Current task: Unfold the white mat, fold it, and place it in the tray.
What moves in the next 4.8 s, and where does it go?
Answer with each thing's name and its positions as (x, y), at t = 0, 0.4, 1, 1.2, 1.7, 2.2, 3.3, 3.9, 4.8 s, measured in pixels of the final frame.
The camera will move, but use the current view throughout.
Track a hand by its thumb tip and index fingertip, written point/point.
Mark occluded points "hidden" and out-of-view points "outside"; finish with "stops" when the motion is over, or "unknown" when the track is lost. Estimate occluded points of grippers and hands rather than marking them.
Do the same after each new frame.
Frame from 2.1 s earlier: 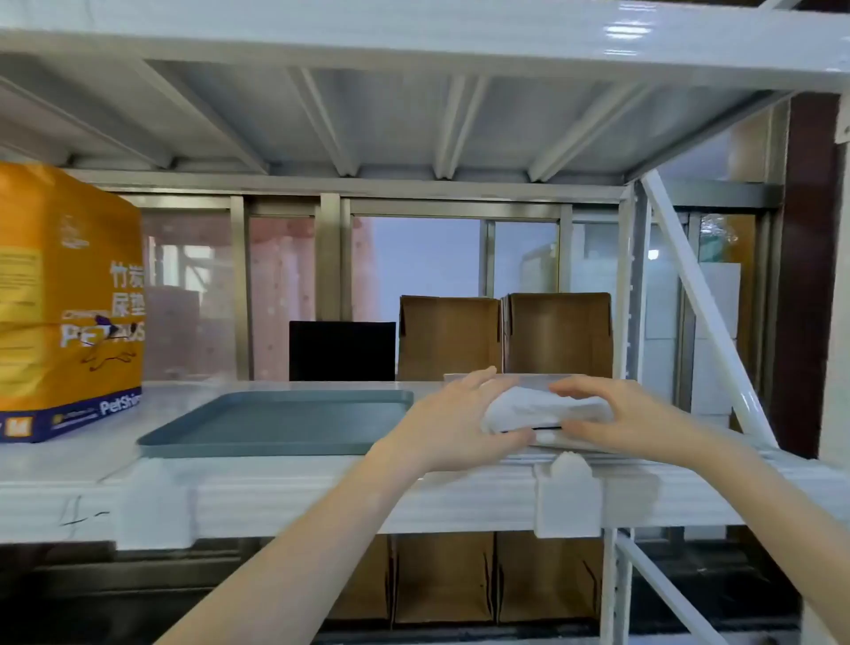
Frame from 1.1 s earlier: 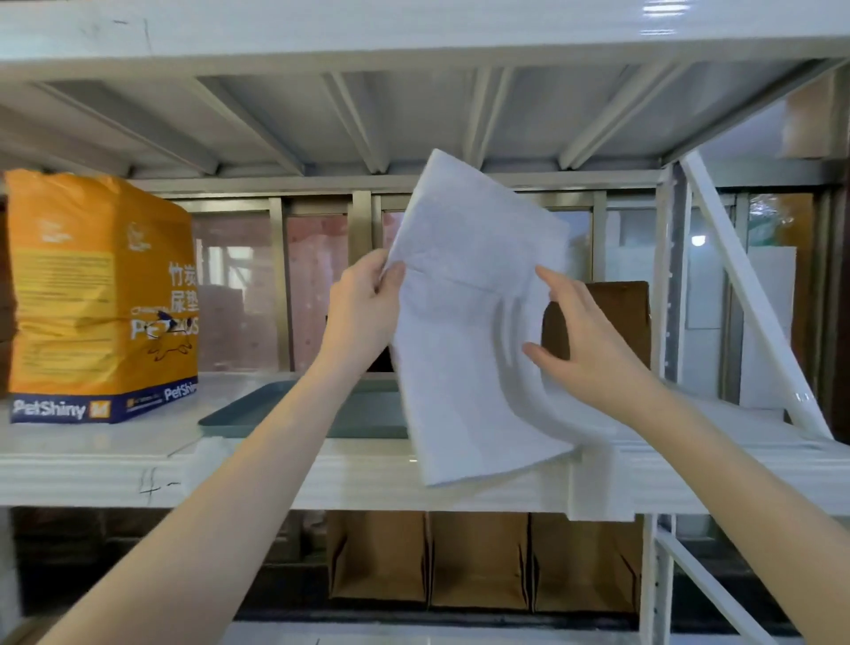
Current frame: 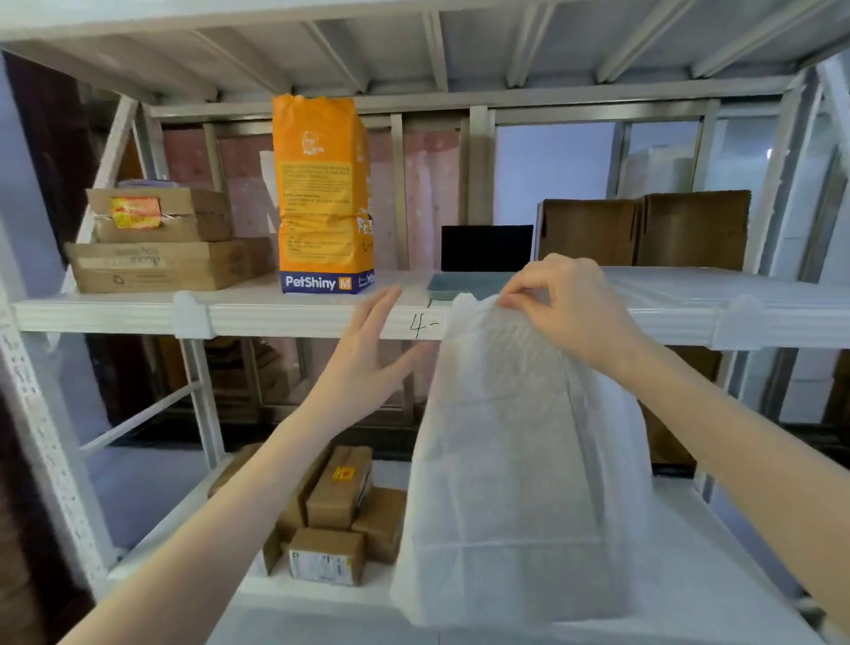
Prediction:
white and grey mat: (525, 465) (596, 540) (473, 519) (426, 545) (436, 460) (463, 500) (612, 535) (548, 535) (542, 456)
left hand: (425, 342)/(404, 285) (505, 395)/(495, 389) (514, 384)/(492, 376) (502, 346)/(492, 339) (411, 236)/(419, 259) (326, 278)/(320, 274) (478, 383)/(480, 348) (500, 390)/(506, 383) (466, 438)/(440, 423)
right hand: (499, 291)/(493, 292) (500, 331)/(501, 338) (543, 335)/(535, 343) (523, 363)/(519, 330) (511, 432)/(493, 379) (527, 396)/(533, 397) (551, 344)/(530, 336) (554, 296)/(549, 343) (550, 310)/(553, 291)

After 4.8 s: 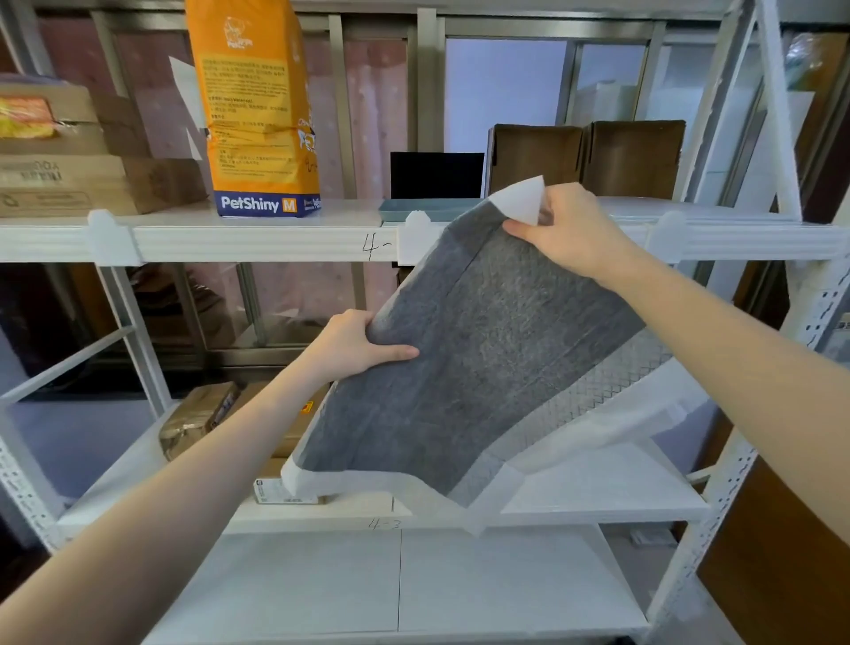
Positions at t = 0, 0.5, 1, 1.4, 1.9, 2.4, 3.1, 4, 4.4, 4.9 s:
white and grey mat: (491, 359) (418, 388) (438, 394) (439, 370) (429, 335) (438, 304) (454, 246) (499, 67) (468, 173) (467, 169)
left hand: (421, 349)/(396, 339) (398, 346)/(370, 343) (415, 318)/(409, 334) (419, 297)/(393, 320) (424, 224)/(438, 262) (402, 210)/(424, 210) (366, 164)/(381, 151) (402, 101)/(408, 97) (420, 208)/(432, 198) (428, 177)/(429, 203)
right hand: (500, 217)/(503, 201) (484, 286)/(485, 228) (452, 329)/(456, 329) (456, 314)/(465, 331) (435, 277)/(416, 273) (458, 267)/(437, 209) (509, 232)/(501, 224) (542, 70)/(514, 53) (504, 206)/(486, 204) (484, 186)/(486, 212)

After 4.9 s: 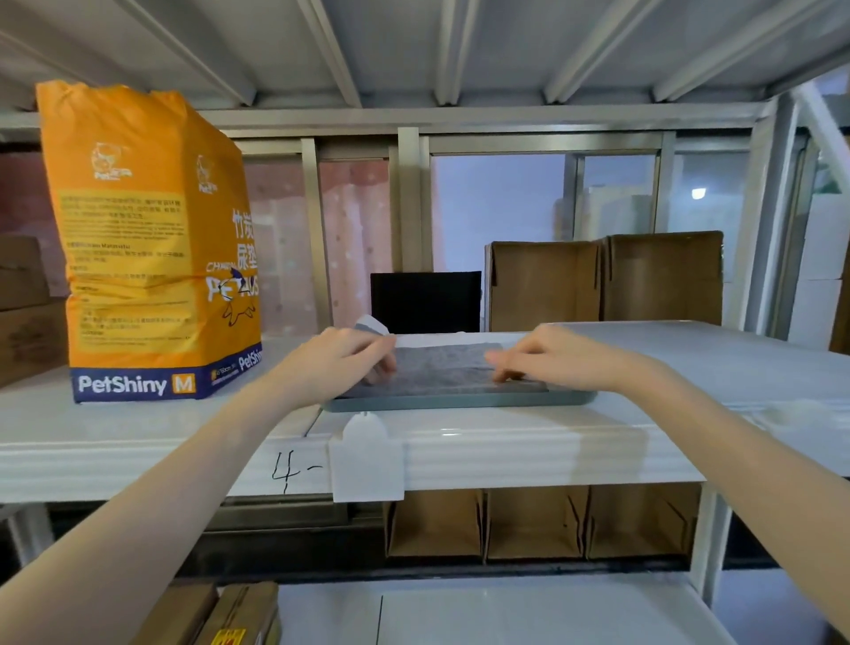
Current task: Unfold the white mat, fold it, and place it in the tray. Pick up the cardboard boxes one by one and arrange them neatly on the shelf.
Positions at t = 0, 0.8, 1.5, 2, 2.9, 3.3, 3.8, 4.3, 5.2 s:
white and grey mat: (441, 364) (375, 371) stops
left hand: (394, 337)/(397, 372) (420, 354)/(412, 311) (263, 507)/(243, 398) outside outside outside outside outside outside
right hand: (480, 354)/(485, 388) (480, 351)/(474, 315) (281, 515)/(260, 410) outside/(197, 633) outside outside outside outside outside/(402, 591)

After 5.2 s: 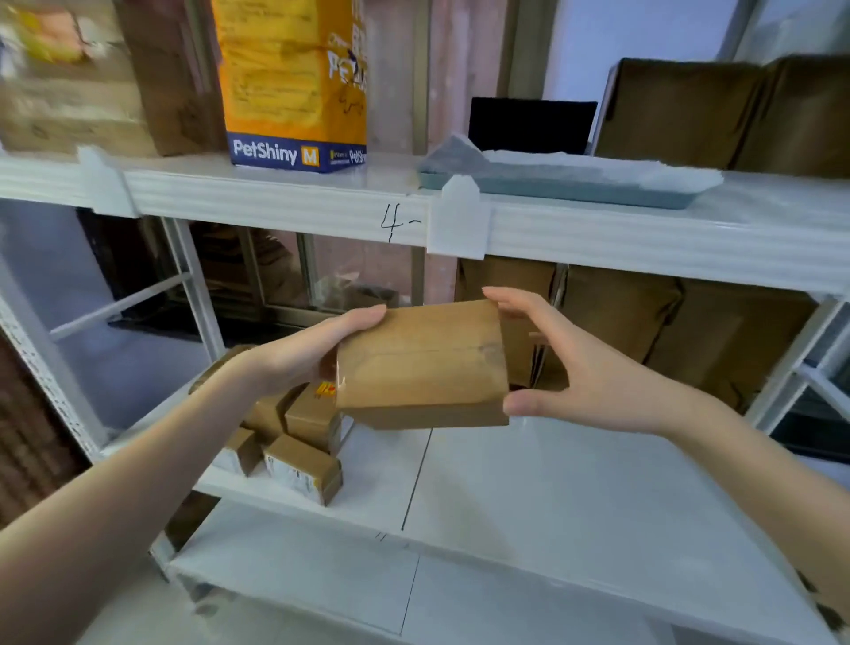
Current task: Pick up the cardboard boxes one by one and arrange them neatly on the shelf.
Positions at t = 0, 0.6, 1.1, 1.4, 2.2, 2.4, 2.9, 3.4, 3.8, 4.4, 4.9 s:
plain brown cardboard box: (422, 364) (538, 196) (594, 40) (578, 86) (552, 142) (552, 142) (552, 142) hidden hidden hidden hidden
cardboard box with yellow sticker: (319, 414) (319, 414) (319, 414) (319, 414) (319, 414) (319, 414) (319, 414) (319, 414) (319, 414) (345, 383) (471, 384)
left hand: (388, 325)/(405, 342) (386, 102)/(445, 144) (553, 55)/(521, 26) (549, 93)/(532, 83) (530, 124)/(487, 44) (472, 146)/(430, 61) (282, 281)/(263, 223) (279, 404)/(270, 376) (299, 419)/(290, 400) (343, 382)/(334, 378) (475, 399)/(463, 388)
right hand: (487, 401)/(476, 289) (593, 280)/(641, 90) (641, 56)/outside (623, 88)/(628, 89) (582, 99)/(607, 9) (517, 122)/(531, 17) (332, 301)/(311, 220) (312, 398)/(323, 354) (301, 420)/(330, 396) (347, 392)/(365, 378) (488, 405)/(490, 381)

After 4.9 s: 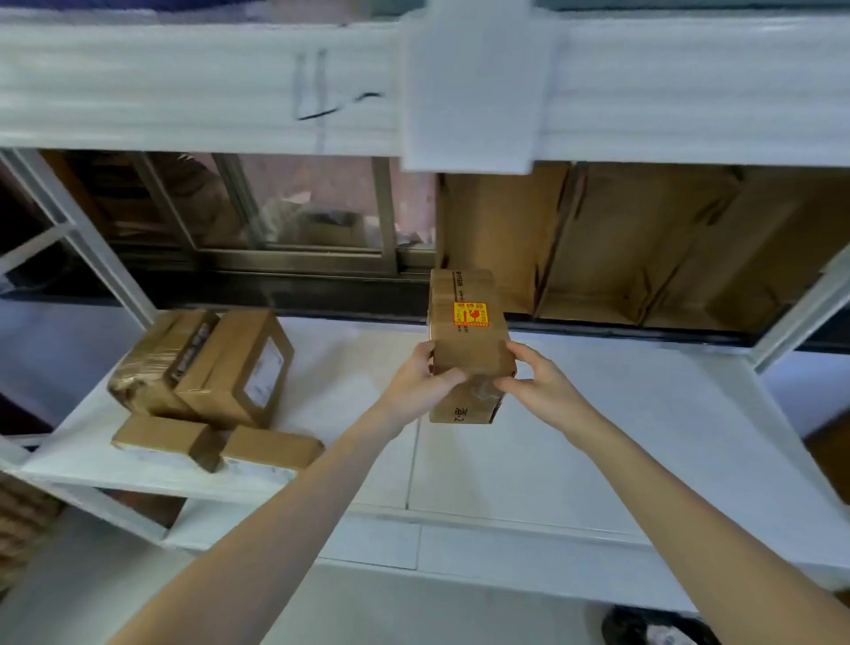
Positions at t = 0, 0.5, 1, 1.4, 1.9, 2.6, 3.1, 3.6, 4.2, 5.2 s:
cardboard box with yellow sticker: (467, 343) (665, 388) (720, 421) (721, 419) (739, 411) stops
smooth taped cardboard box: (239, 366) (239, 366) (239, 366) (239, 366) (239, 366) (239, 366) (240, 366) (281, 355) (248, 317) (383, 277)
crumpled taped cardboard box: (162, 360) (162, 360) (162, 360) (162, 360) (162, 360) (162, 360) (162, 360) (162, 360) (162, 360) (290, 311)
left hand: (477, 367)/(457, 347) (742, 438)/(691, 398) outside/(751, 434) (803, 457)/(748, 412) (606, 376)/(549, 331) (221, 382)/(174, 357) (183, 391)/(160, 374) (210, 378)/(234, 386) (171, 364)/(107, 339) (314, 324)/(251, 292)
right hand: (494, 372)/(493, 336) (750, 434)/(740, 395) (812, 470)/(808, 438) (812, 453)/(808, 418) (646, 384)/(648, 340) (264, 386)/(285, 338) (184, 399)/(209, 360) (225, 388)/(273, 343) (199, 350)/(246, 302) (352, 327)/(405, 265)

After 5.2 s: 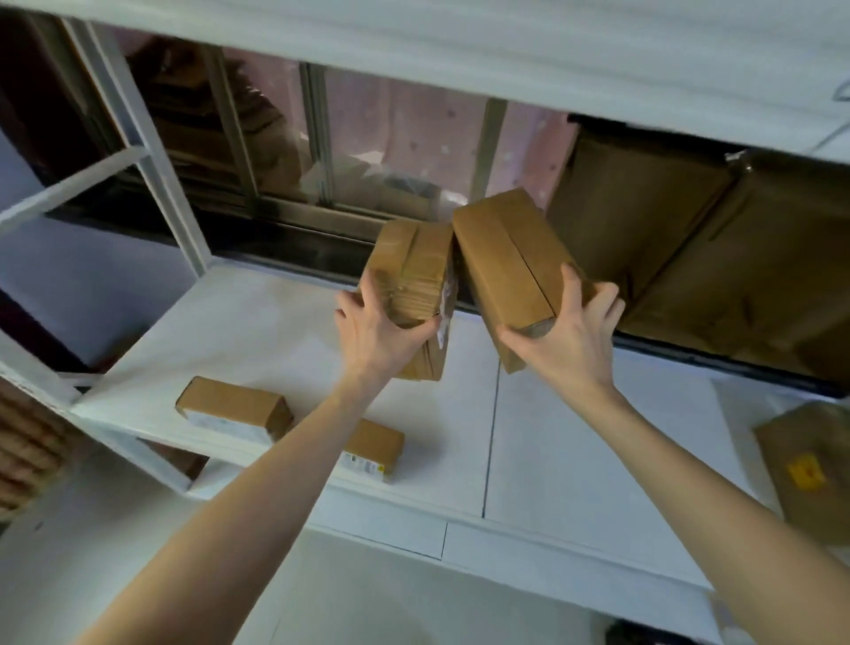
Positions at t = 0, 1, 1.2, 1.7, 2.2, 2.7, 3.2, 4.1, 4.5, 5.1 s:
smooth taped cardboard box: (518, 273) (778, 445) (774, 453) (783, 453) (775, 437) stops
crumpled taped cardboard box: (410, 295) (717, 427) (710, 438) (727, 441) (707, 422) (693, 425) stops
small labelled cardboard box: (372, 448) (372, 448) (372, 448) (372, 448) (372, 448) (372, 448) (372, 448) (352, 418) (473, 408) (756, 507)
small narrow labelled cardboard box: (234, 410) (234, 410) (234, 410) (234, 410) (234, 410) (234, 410) (234, 410) (239, 415) (388, 407) (660, 522)
left hand: (443, 316)/(371, 267) (786, 468)/(713, 409) (779, 478)/(711, 418) (792, 514)/(745, 428) (746, 482)/(725, 402) (663, 432)/(642, 350) (347, 439)/(286, 372) (255, 420)/(267, 381) (409, 393)/(371, 364) (669, 491)/(612, 477)
right hand: (496, 328)/(566, 266) (820, 478)/outside (807, 484)/outside (821, 508)/outside (816, 497)/(838, 450) (705, 429)/(736, 353) (406, 451)/(410, 366) (354, 435)/(360, 383) (473, 424)/(492, 378) (787, 527)/(789, 466)

